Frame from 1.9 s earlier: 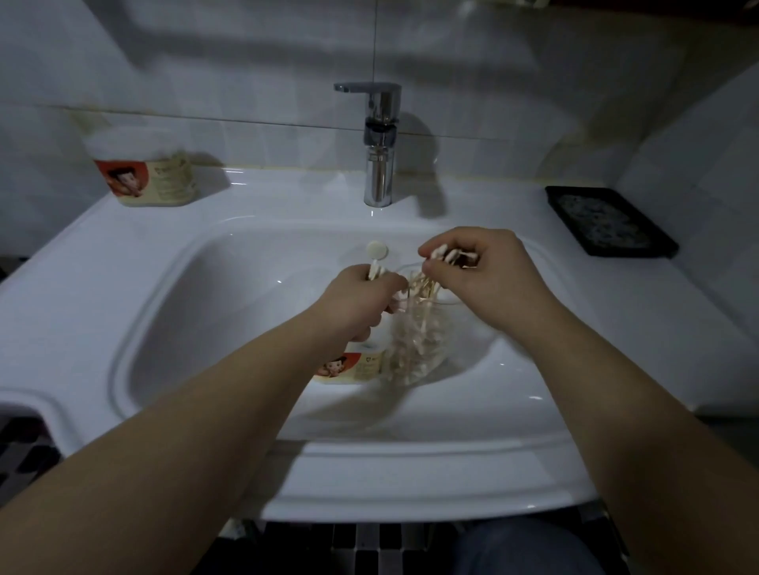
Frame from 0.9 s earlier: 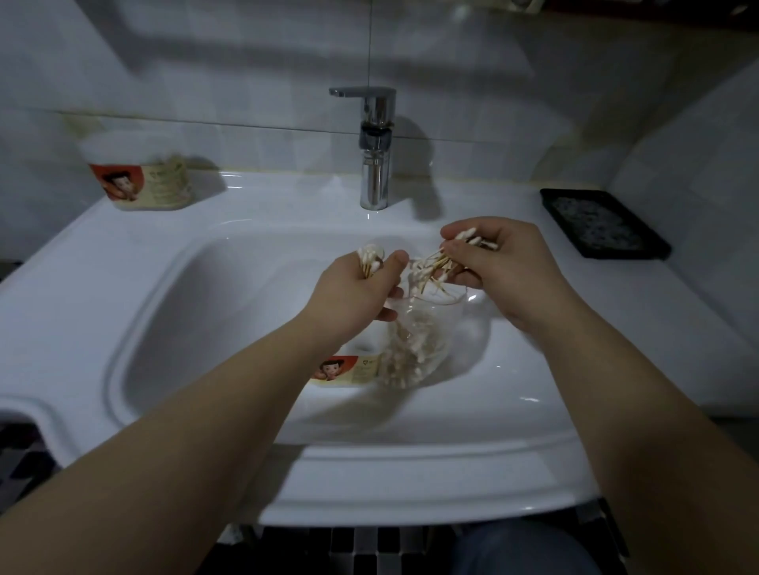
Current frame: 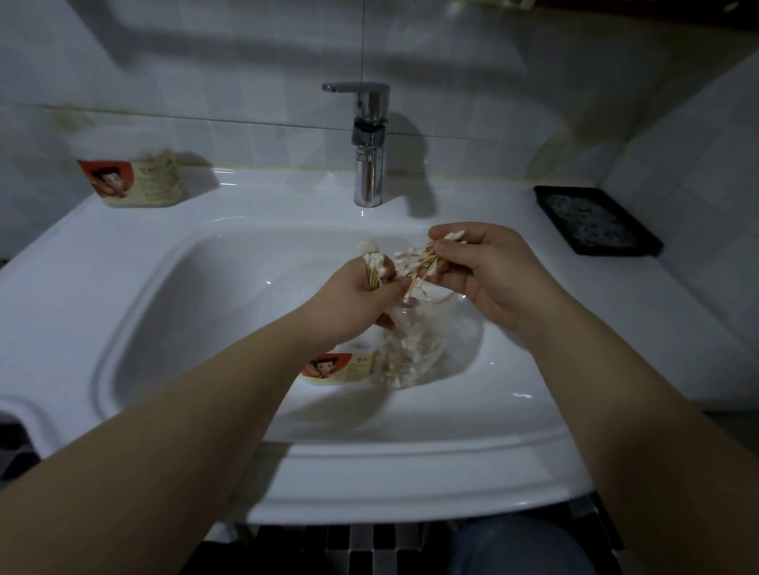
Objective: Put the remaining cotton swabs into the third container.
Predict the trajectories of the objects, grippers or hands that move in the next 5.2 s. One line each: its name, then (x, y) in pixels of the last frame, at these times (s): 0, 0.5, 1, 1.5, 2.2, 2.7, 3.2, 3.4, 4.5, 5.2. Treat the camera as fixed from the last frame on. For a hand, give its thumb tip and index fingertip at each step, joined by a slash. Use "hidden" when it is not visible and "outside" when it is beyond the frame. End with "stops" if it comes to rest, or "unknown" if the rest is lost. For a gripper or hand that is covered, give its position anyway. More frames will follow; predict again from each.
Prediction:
bundle of wooden cotton swabs: (375, 270) (369, 260) (371, 264) (317, 225) (377, 263) (359, 246) (372, 250) (373, 254) (364, 250) (370, 252)
small bunch of cotton swabs: (428, 258) (442, 253) (435, 262) (433, 269) (428, 256) (441, 252) (427, 264) (427, 264) (429, 265) (424, 276)
left hand: (401, 278)/(410, 280) (384, 272)/(386, 269) (390, 265)/(400, 281) (342, 220)/(348, 225) (406, 273)/(396, 264) (375, 234)/(374, 265) (414, 273)/(407, 265) (405, 275)/(394, 280) (374, 254)/(395, 254) (399, 252)/(404, 262)
right hand: (434, 248)/(429, 239) (449, 244)/(444, 234) (439, 251)/(433, 240) (434, 260)/(426, 251) (431, 249)/(426, 236) (444, 247)/(441, 237) (418, 269)/(412, 254) (418, 273)/(413, 254) (430, 257)/(427, 245) (416, 278)/(410, 274)

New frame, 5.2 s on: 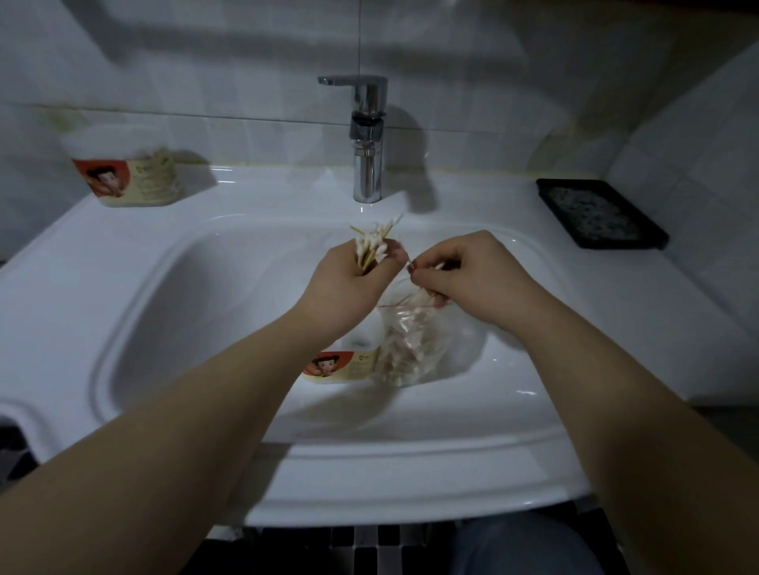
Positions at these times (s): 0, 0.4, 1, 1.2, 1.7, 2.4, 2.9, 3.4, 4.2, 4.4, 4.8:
bundle of wooden cotton swabs: (370, 249) (358, 236) (376, 253) (381, 253) (383, 252) (413, 287) (393, 272) (385, 255) (379, 266) (379, 274) (380, 278)
small bunch of cotton swabs: (425, 273) (425, 277) (422, 260) (430, 242) (427, 244) hidden hidden hidden hidden hidden hidden
left hand: (399, 248)/(405, 259) (372, 235)/(378, 264) (392, 268)/(397, 277) (385, 265)/(397, 274) (404, 260)/(400, 263) (403, 298)/(405, 301) (394, 281)/(399, 293) (405, 261)/(418, 278) (408, 260)/(415, 274) (405, 267)/(415, 278) (402, 265)/(417, 275)
right hand: (416, 274)/(411, 270) (417, 268)/(410, 255) (443, 238)/(424, 228) (449, 246)/(434, 217) (427, 253)/(418, 244) (417, 238)/(405, 255) (448, 213)/(444, 208) (414, 245)/(412, 228) (384, 301)/(374, 218) (370, 320)/(366, 238) (370, 327)/(366, 229)

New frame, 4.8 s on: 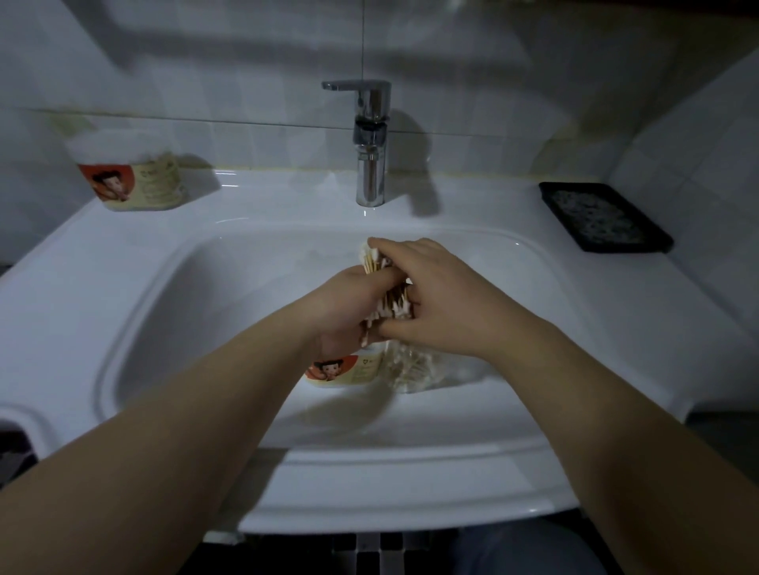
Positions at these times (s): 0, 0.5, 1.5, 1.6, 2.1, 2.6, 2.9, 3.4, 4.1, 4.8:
bundle of wooden cotton swabs: (384, 282) (385, 284) (369, 282) (372, 283) (377, 288) (378, 288) (379, 290) (383, 290) (372, 261) (379, 303)
clear plastic bag of cotton swabs: (415, 364) (415, 364) (413, 358) (411, 359) (413, 364) (412, 366) (415, 364) (414, 362) (415, 350) (416, 347)
small bunch of cotton swabs: hidden hidden hidden hidden hidden hidden hidden (417, 332) (428, 293) (436, 282)
left hand: (406, 269)/(421, 279) (408, 283)/(422, 290) (400, 298)/(388, 304) (396, 317)/(387, 312) (382, 323)/(379, 315) (385, 323)/(385, 316) (388, 321)/(388, 316) (386, 316)/(384, 313) (395, 265)/(377, 281) (372, 320)/(369, 317)
right hand: (374, 331)/(370, 233) (375, 322)/(361, 237) (404, 340)/(400, 340) (411, 346)/(410, 349) (412, 342)/(416, 352) (406, 340)/(416, 347) (399, 337)/(420, 352) (414, 336)/(408, 346) (423, 289)/(418, 290) (440, 277)/(436, 272)

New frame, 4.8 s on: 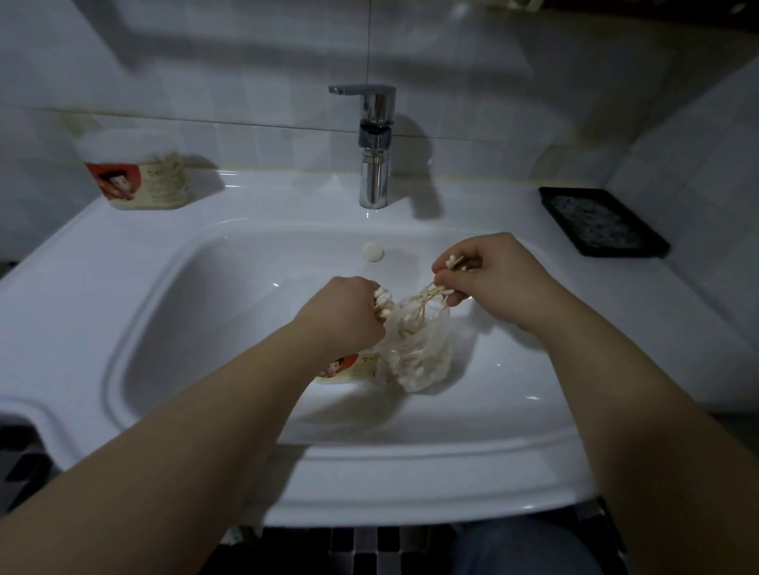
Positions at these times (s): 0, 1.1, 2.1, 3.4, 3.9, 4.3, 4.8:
bundle of wooden cotton swabs: (382, 303) (383, 271) (392, 279) (383, 268) (379, 263) (381, 267) (371, 262)
small bunch of cotton swabs: (438, 283) (443, 266) (433, 276) (439, 272) (431, 270) (437, 267) (436, 283)
left hand: (374, 320)/(371, 317) (407, 280)/(402, 290) (418, 294)/(410, 301) (416, 291)/(408, 284) (404, 265)/(401, 285) (414, 281)/(405, 287) (405, 263)/(405, 279)
right hand: (442, 279)/(438, 274) (444, 261)/(443, 256) (426, 279)/(422, 272) (430, 262)/(426, 258) (440, 257)/(429, 251) (420, 267)/(413, 258) (425, 274)/(415, 244)

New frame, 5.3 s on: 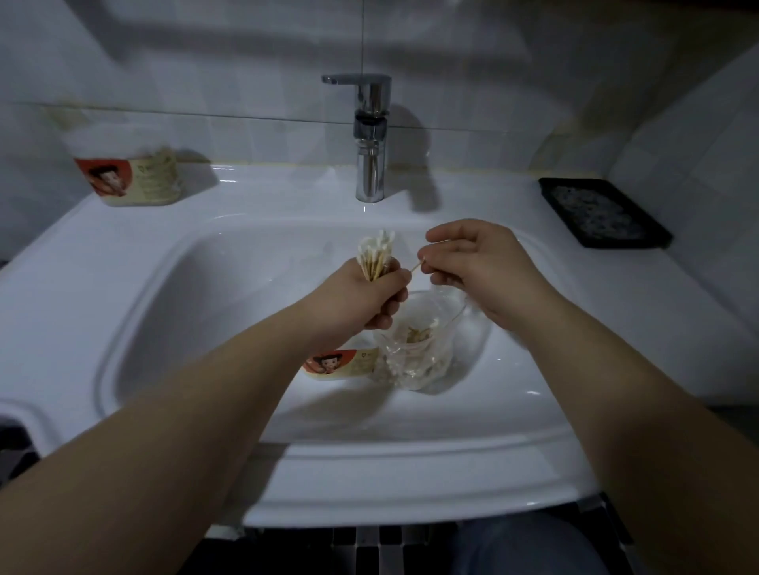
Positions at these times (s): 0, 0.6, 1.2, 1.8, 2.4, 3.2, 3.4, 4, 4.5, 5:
bundle of wooden cotton swabs: (375, 260) (384, 271) (380, 280) (373, 273) (361, 260) (370, 267) (372, 267) (385, 283) (372, 282) (379, 260)
clear plastic bag of cotton swabs: (417, 345) (417, 345) (417, 345) (417, 345) (411, 360) (421, 361) (419, 361) (424, 353) (421, 340) (422, 348)
small bunch of cotton swabs: hidden hidden hidden hidden hidden hidden hidden (427, 317) (427, 291) (432, 280)
left hand: (406, 274)/(403, 281) (413, 271)/(423, 284) (411, 274)/(423, 278) (411, 276)/(408, 286) (408, 269)/(384, 274) (417, 271)/(397, 280) (414, 271)/(406, 281) (413, 315)/(395, 309) (384, 307)/(382, 309) (401, 263)/(393, 268)
right hand: (427, 256)/(429, 239) (414, 269)/(394, 218) (384, 314)/(376, 233) (370, 323)/(371, 230) (419, 345)/(418, 353) (415, 332)/(419, 341) (409, 323)/(419, 335) (422, 323)/(413, 332) (427, 276)/(418, 283) (440, 259)/(432, 268)

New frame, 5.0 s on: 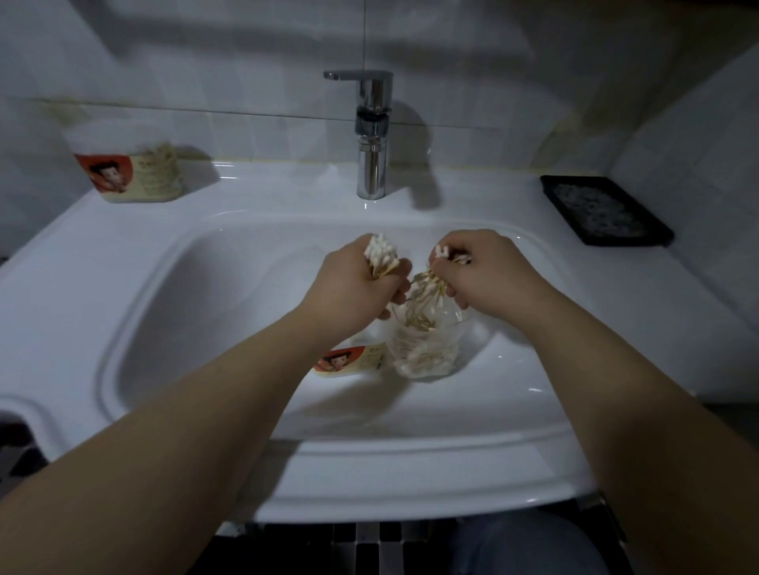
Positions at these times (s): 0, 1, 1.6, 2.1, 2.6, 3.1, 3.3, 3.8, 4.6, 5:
bundle of wooden cotton swabs: (381, 257) (385, 265) (389, 271) (376, 265) (376, 258) (384, 272) (375, 264) (371, 255) (364, 244) (376, 255)
small bunch of cotton swabs: (434, 277) (428, 271) (432, 268) (450, 260) (427, 272) (433, 269) (437, 265) (424, 284) (423, 288) (417, 297)
left hand: (402, 260)/(395, 265) (417, 276)/(412, 273) (418, 288)/(412, 290) (400, 276)/(395, 288) (414, 273)/(415, 278) (411, 308)/(413, 304) (406, 294)/(403, 281) (408, 272)/(403, 274) (381, 251)/(381, 241) (402, 272)/(391, 276)
right hand: (441, 256)/(434, 266) (417, 254)/(416, 258) (424, 256)/(418, 250) (453, 249)/(450, 247) (420, 265)/(419, 261) (433, 257)/(434, 253) (440, 251)/(439, 247) (422, 272)/(419, 270) (429, 273)/(423, 271) (414, 284)/(413, 278)

